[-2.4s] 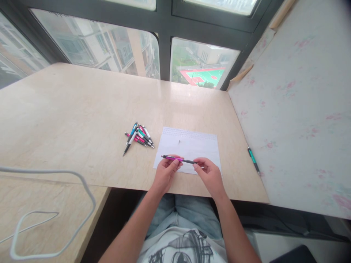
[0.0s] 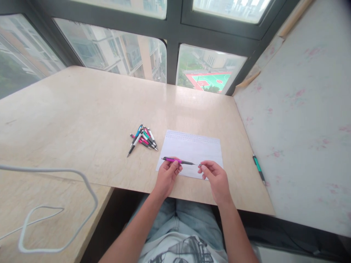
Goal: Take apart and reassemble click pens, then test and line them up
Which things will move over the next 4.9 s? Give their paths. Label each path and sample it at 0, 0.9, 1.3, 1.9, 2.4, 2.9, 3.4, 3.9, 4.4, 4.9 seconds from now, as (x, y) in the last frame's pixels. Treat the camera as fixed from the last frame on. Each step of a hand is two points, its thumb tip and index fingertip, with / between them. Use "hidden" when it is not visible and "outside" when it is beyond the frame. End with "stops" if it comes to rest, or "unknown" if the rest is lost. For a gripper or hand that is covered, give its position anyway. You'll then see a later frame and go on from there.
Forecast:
purple click pen: (177, 161) (179, 162) (181, 164) (179, 163) (179, 163) (179, 161) (181, 163) (180, 162) (185, 167) (196, 169)
left hand: (178, 162)/(178, 160) (180, 164)/(180, 161) (183, 166)/(183, 164) (180, 164)/(179, 161) (180, 164)/(179, 162) (181, 163)/(182, 160) (181, 164)/(182, 161) (181, 163)/(179, 161) (188, 171)/(188, 167) (193, 176)/(195, 172)
right hand: (202, 167)/(201, 165) (197, 167)/(195, 167) (199, 165)/(197, 165) (196, 167)/(195, 170) (198, 166)/(197, 174) (191, 175)/(191, 183) (192, 166)/(189, 171) (195, 167)/(192, 177) (196, 168)/(192, 167) (200, 165)/(205, 155)

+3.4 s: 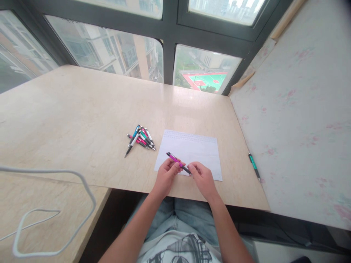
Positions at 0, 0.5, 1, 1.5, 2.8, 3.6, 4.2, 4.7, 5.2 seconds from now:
purple click pen: (179, 162) (178, 162) (183, 166) (194, 168) (220, 158) (218, 157) (223, 149) (224, 145) (221, 146)
left hand: (179, 163)/(179, 161) (179, 163)/(177, 161) (186, 170)/(186, 166) (191, 175)/(193, 171) (187, 170)/(188, 169) (184, 169)/(187, 168) stops
right hand: (190, 165)/(187, 170) (193, 166)/(190, 176) (194, 167)/(190, 167) (198, 164)/(202, 154) (218, 159)/(234, 150) (217, 158)/(230, 150) (219, 148)/(220, 146) (214, 137)/(212, 141) (212, 139)/(210, 146)

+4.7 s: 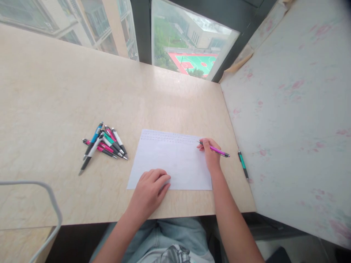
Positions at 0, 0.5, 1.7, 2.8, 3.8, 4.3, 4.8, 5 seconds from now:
purple click pen: (214, 149) (212, 149) (211, 148) (219, 147) (217, 164) (218, 169) (211, 170) (213, 170)
right hand: (204, 139)/(201, 143) (201, 141)/(198, 148) (201, 141)/(201, 150) (209, 139)/(205, 145) (212, 163)/(229, 152) (215, 167)/(229, 157) (212, 169)/(219, 156) (214, 169)/(216, 158)

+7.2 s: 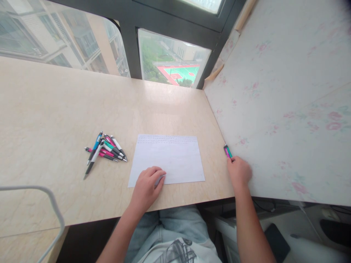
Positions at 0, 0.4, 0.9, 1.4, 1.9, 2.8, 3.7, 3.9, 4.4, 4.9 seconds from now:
white click pen: (95, 158) (95, 158) (95, 158) (95, 158) (94, 160) (138, 176) (155, 184) (156, 183) (152, 180) (158, 177)
left hand: (163, 178)/(165, 176) (163, 178)/(166, 176) (156, 179)/(162, 176) (133, 172)/(135, 169) (93, 171)/(89, 175) (149, 179)/(144, 175) (165, 185)/(165, 178) (163, 184)/(165, 181) (159, 179)/(159, 178) (163, 180)/(162, 176)
right hand: (231, 158)/(231, 162) (231, 159)/(233, 160) (201, 160)/(201, 162) (198, 160)/(198, 161) (198, 160)/(199, 160) (202, 162)/(199, 163) (177, 175)/(176, 190) (177, 175)/(179, 191) (173, 181)/(171, 185) (179, 174)/(179, 187)

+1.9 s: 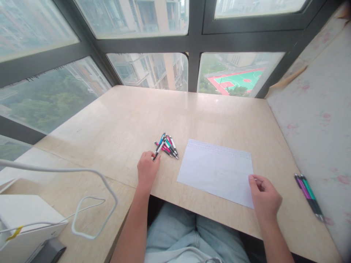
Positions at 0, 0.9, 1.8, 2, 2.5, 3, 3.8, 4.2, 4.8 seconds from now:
white click pen: (159, 149) (187, 170) (201, 183) (201, 182) (198, 179) (203, 179) (199, 175) (198, 172) (197, 172)
silver pen tip cone: hidden (207, 178) hidden hidden hidden hidden (220, 182) (221, 182) (234, 170)
left hand: (158, 157)/(155, 158) (197, 176)/(193, 172) (211, 188)/(210, 181) (209, 186)/(210, 185) (204, 180)/(204, 180) (209, 182)/(208, 179) (205, 178)/(205, 177) (202, 175)/(201, 173) (201, 174)/(200, 172)
right hand: (250, 178)/(251, 179) (256, 181)/(251, 181) (223, 183)/(219, 198) (224, 184)/(223, 201) (218, 188)/(215, 191) (225, 184)/(223, 197) (221, 184)/(220, 183) (221, 185)/(220, 184) (234, 172)/(233, 172)

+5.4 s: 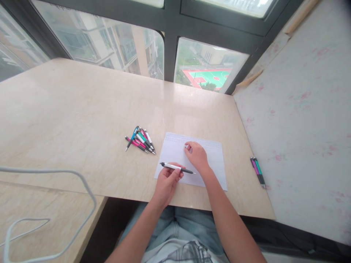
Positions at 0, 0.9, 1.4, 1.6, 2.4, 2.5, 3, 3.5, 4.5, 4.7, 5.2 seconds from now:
black rubber pen grip: (187, 171) (202, 164) (187, 150) stops
black pen front barrel: hidden (186, 169) (186, 170) (187, 170) (192, 177) (192, 177) (191, 173) (190, 173) (190, 173) (193, 173) (198, 175)
right hand: (187, 149)/(184, 147) (205, 167)/(203, 167) (191, 150)/(190, 152) (196, 155)/(191, 160) (191, 178)/(188, 180) (190, 179)/(188, 178) (194, 175)/(193, 173) (197, 171)/(192, 179) (196, 172)/(193, 181) (195, 174)/(195, 174) (202, 178)/(199, 176)

